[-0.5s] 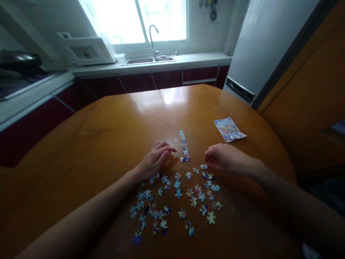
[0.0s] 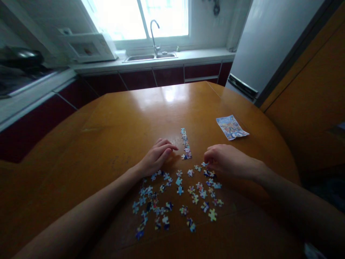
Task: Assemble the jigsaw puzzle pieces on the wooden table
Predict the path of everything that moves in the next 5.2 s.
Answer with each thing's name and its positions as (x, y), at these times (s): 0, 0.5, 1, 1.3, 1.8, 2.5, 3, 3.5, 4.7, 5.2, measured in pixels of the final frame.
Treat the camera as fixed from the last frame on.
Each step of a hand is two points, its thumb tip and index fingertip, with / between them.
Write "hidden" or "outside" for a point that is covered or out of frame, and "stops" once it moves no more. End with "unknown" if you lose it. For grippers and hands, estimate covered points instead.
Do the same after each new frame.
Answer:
dark blue puzzle piece with pale streak: (169, 206) (169, 206) (169, 206) (169, 206) (169, 206) (172, 204) (174, 203) (173, 197) (181, 161) (182, 160)
left hand: (171, 149)/(177, 151) (170, 147)/(176, 151) (170, 147)/(176, 152) (170, 148)/(176, 153) (171, 148)/(177, 152) (171, 148)/(177, 153) (171, 148)/(177, 153) (171, 148)/(177, 153) (182, 167)/(178, 161) (180, 165)/(180, 160)
right hand: (209, 165)/(210, 169) (201, 166)/(200, 169) (194, 165)/(192, 168) (192, 167)/(190, 170) (184, 186)/(180, 189) (176, 199)/(176, 200) (178, 201)/(178, 204) (175, 196)/(175, 197) (185, 162)/(181, 163) (185, 162)/(180, 161)

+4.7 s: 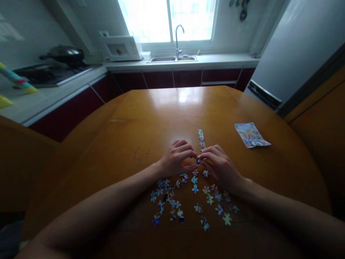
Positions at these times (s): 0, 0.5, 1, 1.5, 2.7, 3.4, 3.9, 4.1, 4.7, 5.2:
dark blue puzzle piece with pale streak: (198, 160) (200, 159) (197, 166) hidden hidden (187, 200) stops
navy and pale blue puzzle piece: (181, 216) (181, 216) (181, 216) (181, 216) (181, 217) (200, 154) stops
left hand: (199, 165)/(195, 159) (197, 164)/(197, 158) (192, 154)/(195, 151) (186, 142)/(191, 145) (186, 143)/(191, 146) (192, 152)/(198, 153) (192, 155)/(199, 155) stops
right hand: (203, 161)/(199, 161) (203, 161)/(198, 159) (200, 168)/(197, 167) (190, 206)/(186, 206) (185, 217)/(188, 218) (203, 154)/(202, 154) stops

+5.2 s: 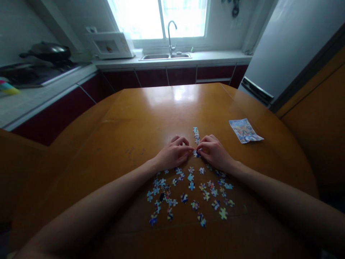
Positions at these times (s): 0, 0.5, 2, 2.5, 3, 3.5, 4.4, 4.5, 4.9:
navy and pale blue puzzle piece: (198, 153) (205, 151) (221, 156) stops
blue and white puzzle piece: (172, 168) (172, 168) hidden (200, 148) (197, 153) stops
left hand: (190, 154)/(195, 152) (186, 145)/(190, 145) (179, 140)/(184, 141) (187, 150)/(195, 149) (188, 153)/(196, 152) (189, 155)/(196, 155) (188, 150)/(192, 152) (189, 152)/(194, 154) (189, 150)/(194, 151)
right hand: (198, 150)/(197, 152) (208, 150)/(208, 152) (178, 168)/(177, 171) (200, 146)/(200, 148) (197, 150)/(197, 153) (197, 150)/(197, 152) (205, 147)/(200, 151) (204, 149)/(198, 154) (207, 142)/(200, 146)

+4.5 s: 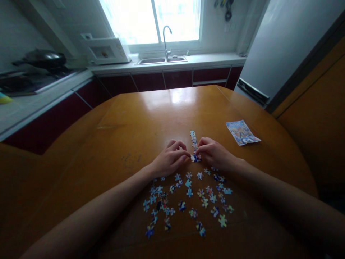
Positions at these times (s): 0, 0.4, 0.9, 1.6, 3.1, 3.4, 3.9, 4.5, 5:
left hand: (186, 157)/(191, 158) (186, 156)/(192, 155) (178, 144)/(183, 146) (178, 144)/(183, 145) (178, 145)/(183, 146) (178, 145)/(183, 147) (179, 145)/(183, 147) (183, 149)/(187, 150) (183, 150)/(187, 151)
right hand: (202, 153)/(196, 158) (204, 146)/(197, 150) (210, 139)/(203, 141) (219, 155)/(217, 161) (216, 150)/(214, 153) (216, 158)/(215, 159) (221, 176)/(219, 175) (215, 181)/(214, 183) (214, 181)/(212, 182)

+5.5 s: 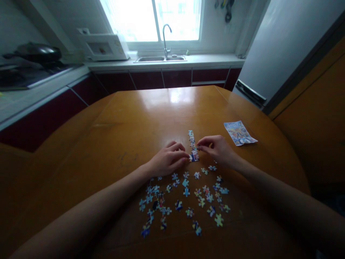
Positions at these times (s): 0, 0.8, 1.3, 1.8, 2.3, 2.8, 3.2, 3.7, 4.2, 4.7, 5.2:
dark multicolored puzzle piece: (198, 147) (190, 153) stops
left hand: (186, 160)/(191, 159) (186, 161)/(192, 159) (186, 162)/(194, 159) (186, 162)/(194, 159) (184, 153)/(188, 154) (181, 152)/(185, 153) (181, 155)/(187, 156) (180, 153)/(186, 154) (182, 157)/(192, 155) (184, 154)/(191, 151) (177, 145)/(182, 145)
right hand: (198, 147)/(196, 148) (189, 151)/(188, 153) (189, 151)/(190, 151) (198, 146)/(192, 150) (197, 150)/(190, 154) (206, 141)/(201, 143) (208, 138)/(204, 141) (206, 139)/(203, 142) stops

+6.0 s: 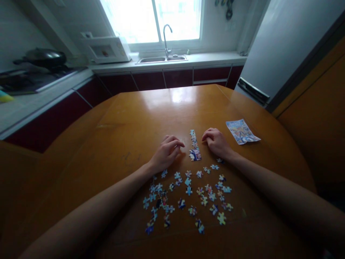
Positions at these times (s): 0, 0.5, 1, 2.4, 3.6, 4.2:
right hand: (208, 138)/(204, 143) (208, 139)/(204, 143) (207, 138)/(203, 143) (207, 139)/(203, 143) (208, 138)/(203, 142) (202, 135)/(198, 132)

